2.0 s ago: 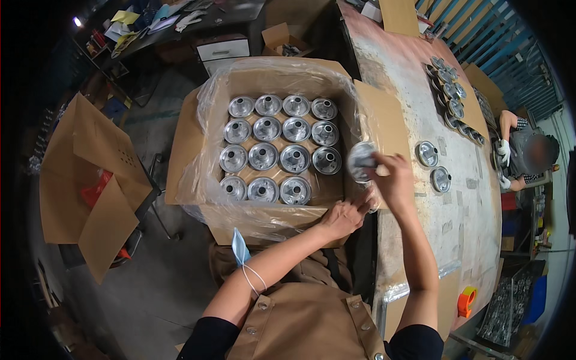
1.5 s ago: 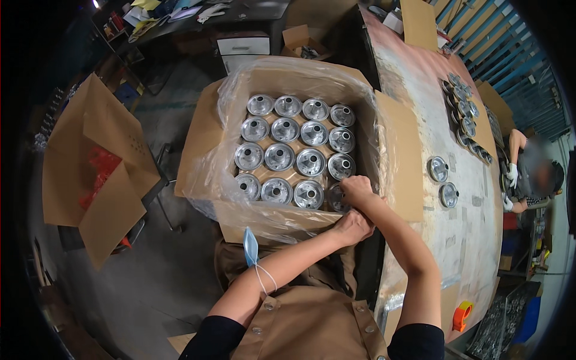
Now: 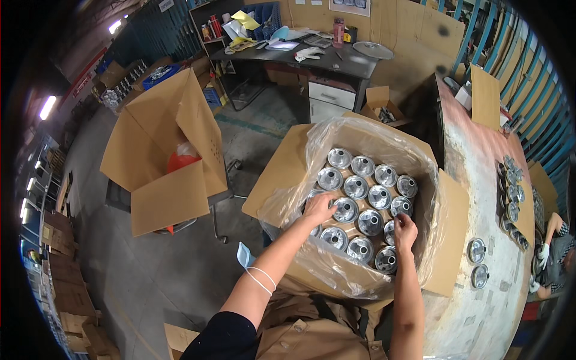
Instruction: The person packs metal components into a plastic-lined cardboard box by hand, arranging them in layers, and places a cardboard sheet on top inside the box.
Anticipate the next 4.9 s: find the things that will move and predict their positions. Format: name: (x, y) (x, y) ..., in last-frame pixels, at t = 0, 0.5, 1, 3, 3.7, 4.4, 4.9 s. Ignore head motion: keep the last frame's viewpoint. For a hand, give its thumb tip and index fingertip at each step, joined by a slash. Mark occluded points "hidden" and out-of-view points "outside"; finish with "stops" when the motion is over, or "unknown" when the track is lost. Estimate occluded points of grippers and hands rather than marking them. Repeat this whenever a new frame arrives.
left hand: (337, 206)/(335, 198) (332, 205)/(332, 196) (330, 205)/(330, 194) stops
right hand: (397, 217)/(398, 215) (388, 220)/(389, 217) stops

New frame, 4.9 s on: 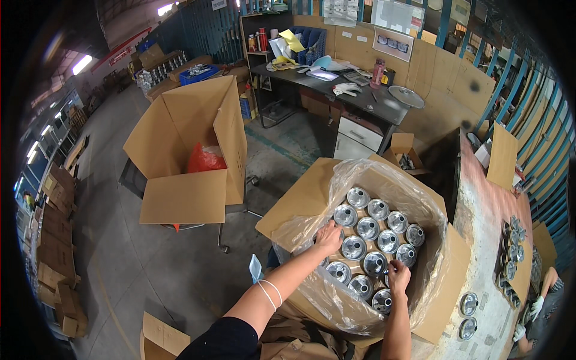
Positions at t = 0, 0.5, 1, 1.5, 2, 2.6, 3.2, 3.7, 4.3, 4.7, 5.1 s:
round silver metal component: hidden hidden hidden hidden hidden (490, 350) (490, 350) (490, 350) (490, 349) (483, 352) (487, 333)
left hand: (340, 239)/(339, 228) (339, 240)/(339, 230) (339, 240)/(340, 230) (339, 240)/(341, 231) (339, 241)/(340, 231) (338, 241)/(339, 231) (338, 233)/(342, 224) (330, 260)/(335, 251) (320, 261)/(322, 260) (319, 260)/(321, 260) (337, 271)/(340, 255)
right hand: (391, 265)/(392, 262) (391, 265)/(392, 263) (391, 265)/(393, 263) (391, 265)/(392, 263) (390, 265)/(392, 263) (389, 266)/(391, 264) (390, 261)/(391, 257) (465, 312)/(468, 307) (478, 353)/(485, 349) (476, 354)/(477, 353) (480, 340)/(482, 339)

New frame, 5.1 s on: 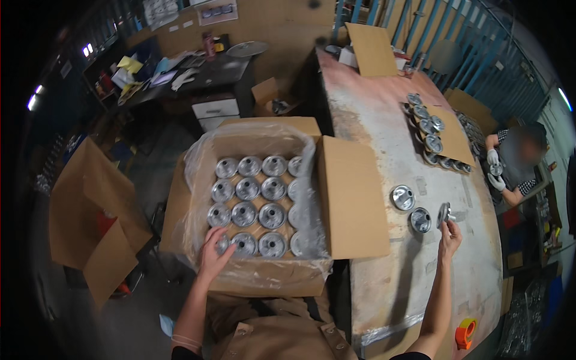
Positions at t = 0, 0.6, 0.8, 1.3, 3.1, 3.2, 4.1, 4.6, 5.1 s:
round silver metal component: (445, 215) (246, 245) (241, 247) (244, 243) (235, 172) (236, 172) (235, 177) stops
left hand: (234, 247)/(227, 231) (259, 267)/(232, 224) (254, 265)/(225, 227) (253, 262)/(229, 226) (245, 185)/(231, 159) (245, 185)/(231, 159) (238, 193)/(230, 164) (247, 224)/(242, 214) (246, 234)/(241, 225)
right hand: (443, 225)/(445, 222) (270, 245)/(265, 239) (265, 244)/(260, 239) (268, 239)/(261, 238) (326, 198)/(334, 168) (326, 198)/(334, 168) (323, 196)/(332, 168) (328, 196)/(334, 167) (329, 197)/(334, 168)

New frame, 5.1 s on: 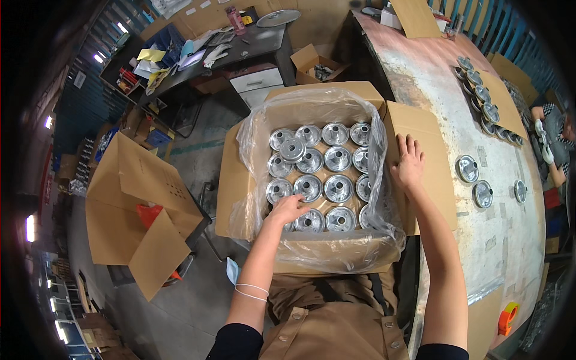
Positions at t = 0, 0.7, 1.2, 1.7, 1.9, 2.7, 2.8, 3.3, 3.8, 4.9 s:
left hand: (309, 210)/(303, 199) (310, 209)/(303, 198) (310, 208)/(303, 197) (310, 208)/(303, 198) (310, 208)/(304, 197) (309, 207)/(302, 191) (308, 205)/(301, 184) stops

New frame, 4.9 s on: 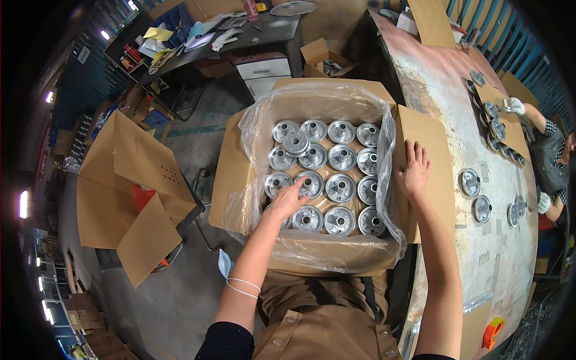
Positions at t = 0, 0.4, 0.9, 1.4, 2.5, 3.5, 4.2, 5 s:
round silver metal component: (513, 214) (513, 214) (513, 214) (513, 214) (515, 212) (497, 224) (491, 229) (363, 221)
round silver metal component: (520, 205) (520, 205) (520, 205) (520, 205) (520, 205) (508, 201) (493, 203) (493, 203)
left hand: (307, 198)/(304, 176) (309, 194)/(305, 175) (309, 188)/(306, 177) (312, 188)/(307, 174) (281, 213)/(284, 210) (280, 216)/(281, 215) (295, 212)/(293, 208) (328, 247)/(312, 203)

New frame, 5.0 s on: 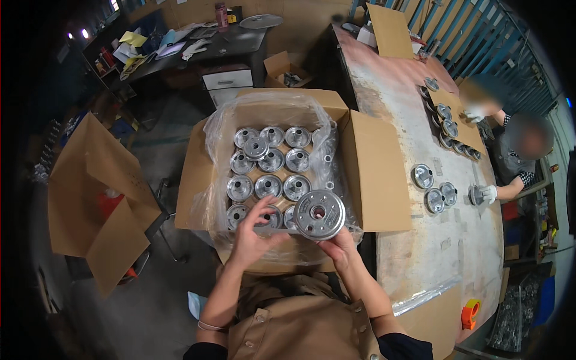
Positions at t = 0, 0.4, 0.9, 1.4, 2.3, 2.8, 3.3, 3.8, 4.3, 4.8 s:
round silver metal component: (320, 214) (310, 234) (315, 242) (312, 242) (283, 206) stops
left hand: (288, 235)/(271, 196) (321, 263)/(293, 200) (322, 263)/(301, 209) (320, 260)/(302, 212) (289, 223)/(273, 187) stops
right hand: (326, 213)/(316, 207) (313, 220)/(300, 215) (313, 224)/(300, 219) (310, 228)/(297, 223) (280, 213)/(298, 186) (278, 217)/(295, 187) stops

